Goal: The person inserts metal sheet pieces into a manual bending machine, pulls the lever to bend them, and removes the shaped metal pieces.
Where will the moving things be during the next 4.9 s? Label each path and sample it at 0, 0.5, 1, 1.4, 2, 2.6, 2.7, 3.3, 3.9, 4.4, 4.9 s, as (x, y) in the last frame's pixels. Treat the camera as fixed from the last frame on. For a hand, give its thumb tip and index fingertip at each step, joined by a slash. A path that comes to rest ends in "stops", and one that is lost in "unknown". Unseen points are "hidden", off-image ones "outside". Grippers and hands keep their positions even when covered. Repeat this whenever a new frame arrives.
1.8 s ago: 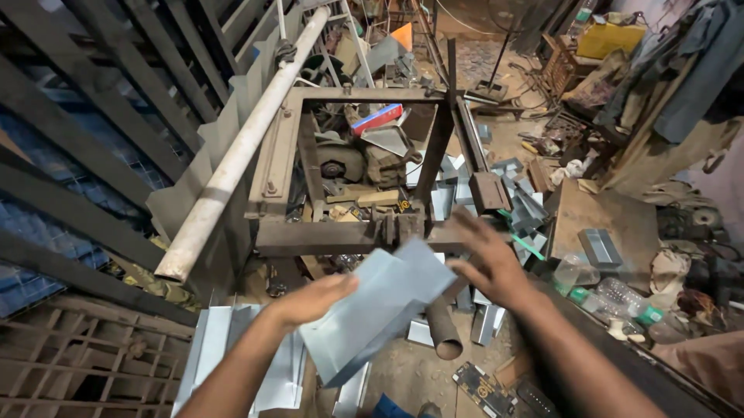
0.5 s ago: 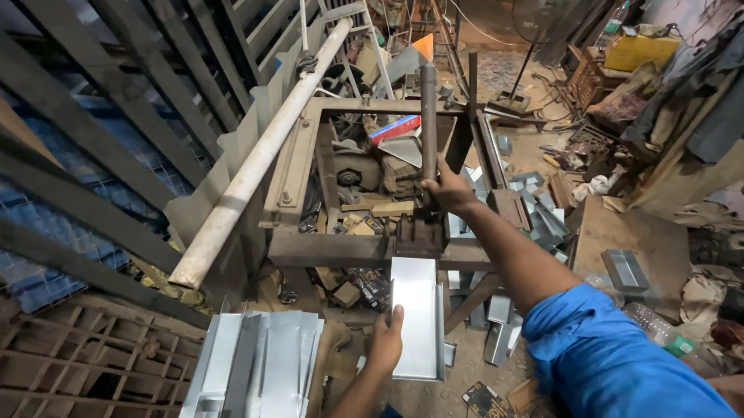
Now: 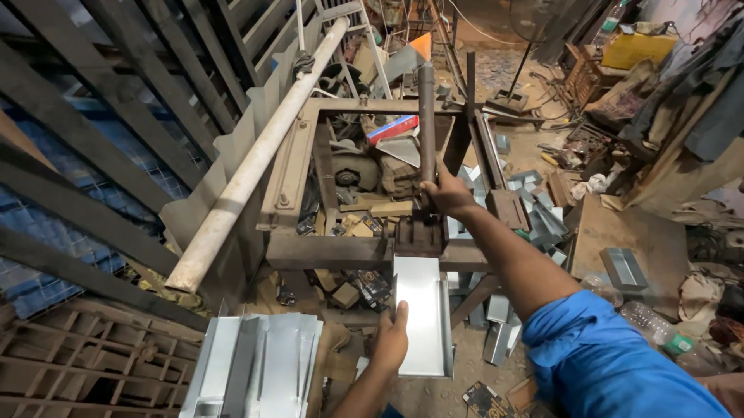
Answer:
rusty pipe lever of the bending machine: (427, 137) (428, 135) (437, 150) (448, 164) (444, 159) (444, 172) (445, 178) (458, 210) (451, 202) (443, 185) (444, 194)
galvanized metal sheet with folded edges: (421, 316) (421, 312) (417, 307) (414, 304) (416, 307) (414, 304) (416, 307) (427, 334) (416, 309) stops
left hand: (403, 303)/(392, 312) (402, 293)/(394, 298) (400, 293)/(391, 288) (400, 292)/(389, 284) (399, 290)/(396, 289) (399, 283)/(389, 279) (398, 272)/(381, 260) (502, 152)/(489, 163) (396, 294)/(384, 293) (391, 286)/(393, 295) (389, 284)/(393, 292)
right hand: (423, 186)/(435, 152) (421, 190)/(438, 157) (431, 212)/(436, 194) (432, 175)/(442, 161) (436, 109)/(461, 53) (437, 133)/(434, 142) (444, 136)/(451, 134) (450, 179)/(455, 157) (439, 179)/(444, 166) (443, 121)/(441, 130) (453, 126)/(447, 141)

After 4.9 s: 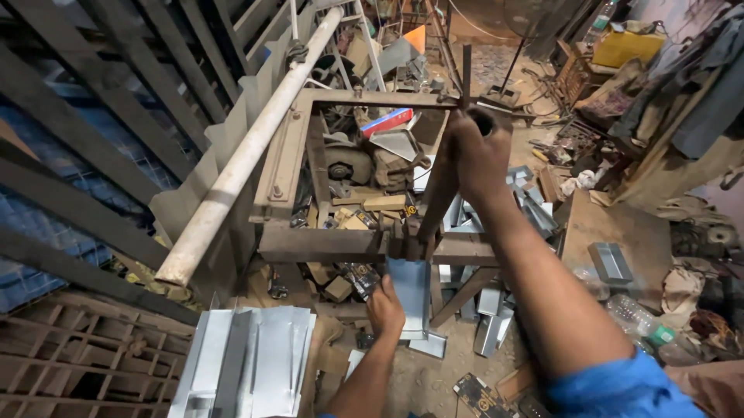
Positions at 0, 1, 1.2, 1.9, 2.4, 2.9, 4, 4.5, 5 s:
rusty pipe lever of the bending machine: (448, 183) (438, 171) (438, 168) (441, 171) (440, 179) (444, 166) (443, 180) stops
right hand: (458, 116)/(451, 131) (439, 86)/(439, 109) (440, 85)/(440, 108) (440, 90)/(440, 112) (447, 115)/(441, 127) (453, 82)/(453, 93) (452, 112)/(447, 129) (452, 128)/(447, 144) (452, 119)/(447, 137)

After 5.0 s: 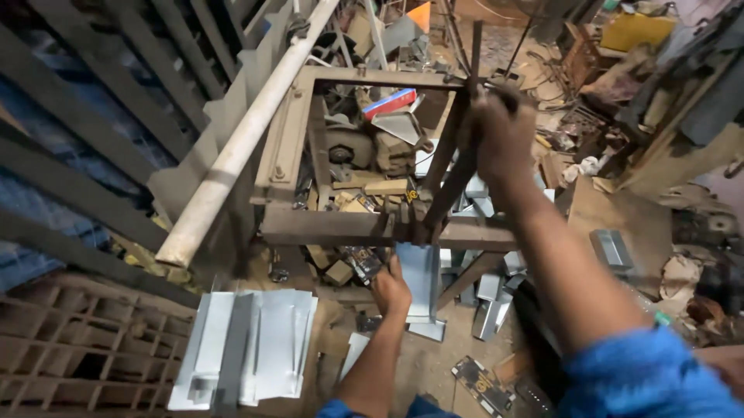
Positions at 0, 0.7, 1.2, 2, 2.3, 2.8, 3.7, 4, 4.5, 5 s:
rusty pipe lever of the bending machine: (463, 166) (465, 192) (470, 227) (469, 267) (470, 189) (471, 174) (467, 157) stops
galvanized metal sheet with folded edges: (416, 282) (423, 298) (423, 298) (416, 290) (428, 280) (428, 281) (427, 270) stops
left hand: (398, 257)/(395, 266) (450, 158)/(454, 135) (515, 226)/(535, 228) (546, 301)/(519, 299) (547, 147)/(527, 164) (544, 108)/(538, 116) (534, 67)/(521, 84) (537, 63)/(524, 79) (536, 55)/(526, 71) (525, 55)/(514, 69)
right hand: (481, 101)/(474, 121) (478, 146)/(480, 156) (471, 230)/(484, 211) (413, 345)/(421, 309) (411, 308)/(411, 286) (412, 305)/(416, 292) (411, 297)/(414, 288) (418, 299)/(420, 289) stops

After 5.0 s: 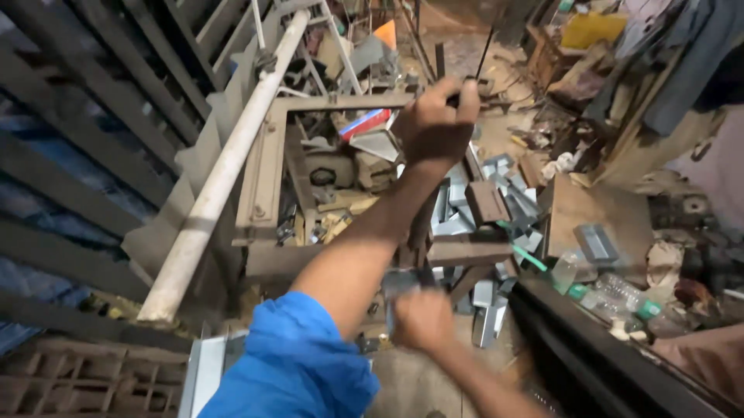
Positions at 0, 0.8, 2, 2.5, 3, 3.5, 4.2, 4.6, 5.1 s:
rusty pipe lever of the bending machine: (435, 176) (437, 172) (441, 251) (440, 330) (433, 325) (433, 325) (433, 325) (433, 325) (427, 324)
galvanized metal sheet with folded edges: (409, 295) (413, 293) (473, 336) (503, 313) (490, 354) hidden hidden hidden hidden
left hand: (474, 82)/(467, 94) (478, 77)/(472, 84) (498, 244)/(498, 246) (469, 358)/(451, 308) (406, 318)/(392, 277) (330, 396)/(316, 382) (322, 409)/(318, 400) outside/(237, 409) (238, 395)/(226, 376)
right hand: (405, 320)/(406, 311) (410, 328)/(409, 319) (464, 396)/(473, 362) (502, 380)/(496, 364) (495, 412)/(506, 385) (540, 390)/(552, 376) (562, 286)/(569, 270) (511, 345)/(501, 303) (439, 396)/(419, 352)

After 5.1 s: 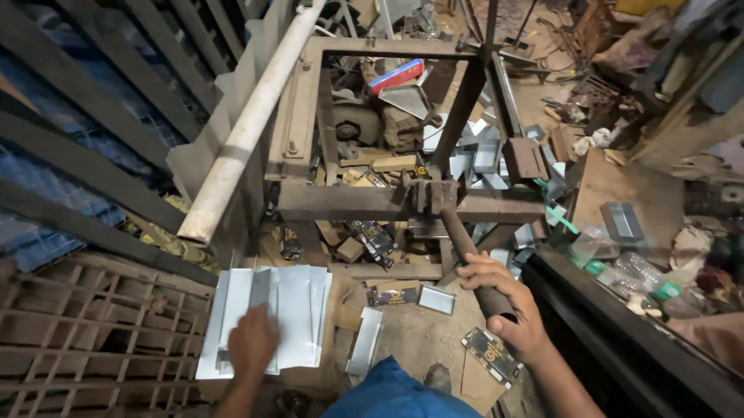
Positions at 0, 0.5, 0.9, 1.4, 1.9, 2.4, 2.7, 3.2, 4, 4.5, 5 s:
rusty pipe lever of the bending machine: (473, 265) (467, 262) (478, 260) (472, 264) (473, 270) (471, 270) (471, 270) (471, 270) (462, 78) (455, 79) (455, 83)
long galvanized metal sheet with folded edges: (292, 316) (293, 312) (300, 302) (302, 304) (302, 310) (386, 309) (400, 311) (404, 303) (417, 288) (438, 284) (441, 284)
left hand: (275, 323)/(264, 306) (290, 325)/(275, 318) (286, 311)/(272, 306) (292, 307)/(281, 304) (293, 325)/(277, 312) (362, 329)/(355, 314) (377, 323)/(365, 310) (382, 298)/(396, 303) (400, 275)/(384, 281) (425, 267)/(409, 272) (423, 266)/(410, 269)
right hand: (491, 322)/(467, 288) (485, 317)/(461, 282) (496, 320)/(470, 285) (494, 324)/(467, 288) (500, 351)/(469, 282) (417, 324)/(418, 302) (417, 321)/(422, 295) (467, 321)/(503, 255) (455, 89)/(485, 41) (448, 102)/(470, 57) (448, 102)/(471, 59)

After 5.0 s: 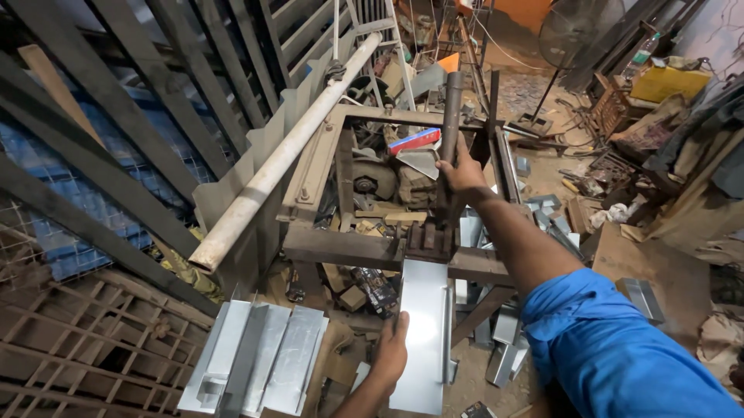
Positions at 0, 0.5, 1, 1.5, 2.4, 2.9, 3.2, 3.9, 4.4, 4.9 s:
rusty pipe lever of the bending machine: (449, 147) (452, 148) (453, 147) (457, 164) (458, 165) (458, 174) (466, 185) (468, 190) (469, 182) (467, 182)
long galvanized metal sheet with folded edges: (422, 334) (423, 318) (419, 311) (420, 307) (419, 306) (420, 308) stops
left hand: (404, 313)/(395, 316) (405, 294)/(405, 298) (401, 297)/(395, 292) (400, 299)/(392, 291) (404, 293)/(397, 287) (407, 292)/(395, 287) (410, 259)/(395, 252) (526, 133)/(519, 123) (510, 111)/(507, 125) (505, 105)/(503, 123)
right hand: (439, 164)/(460, 128) (440, 168)/(463, 132) (439, 174)/(465, 135) (442, 195)/(457, 176) (462, 76)/(461, 90) (469, 92)/(466, 107) (482, 107)/(473, 123) (486, 132)/(473, 132) (434, 300)/(464, 286) (438, 310)/(440, 301)

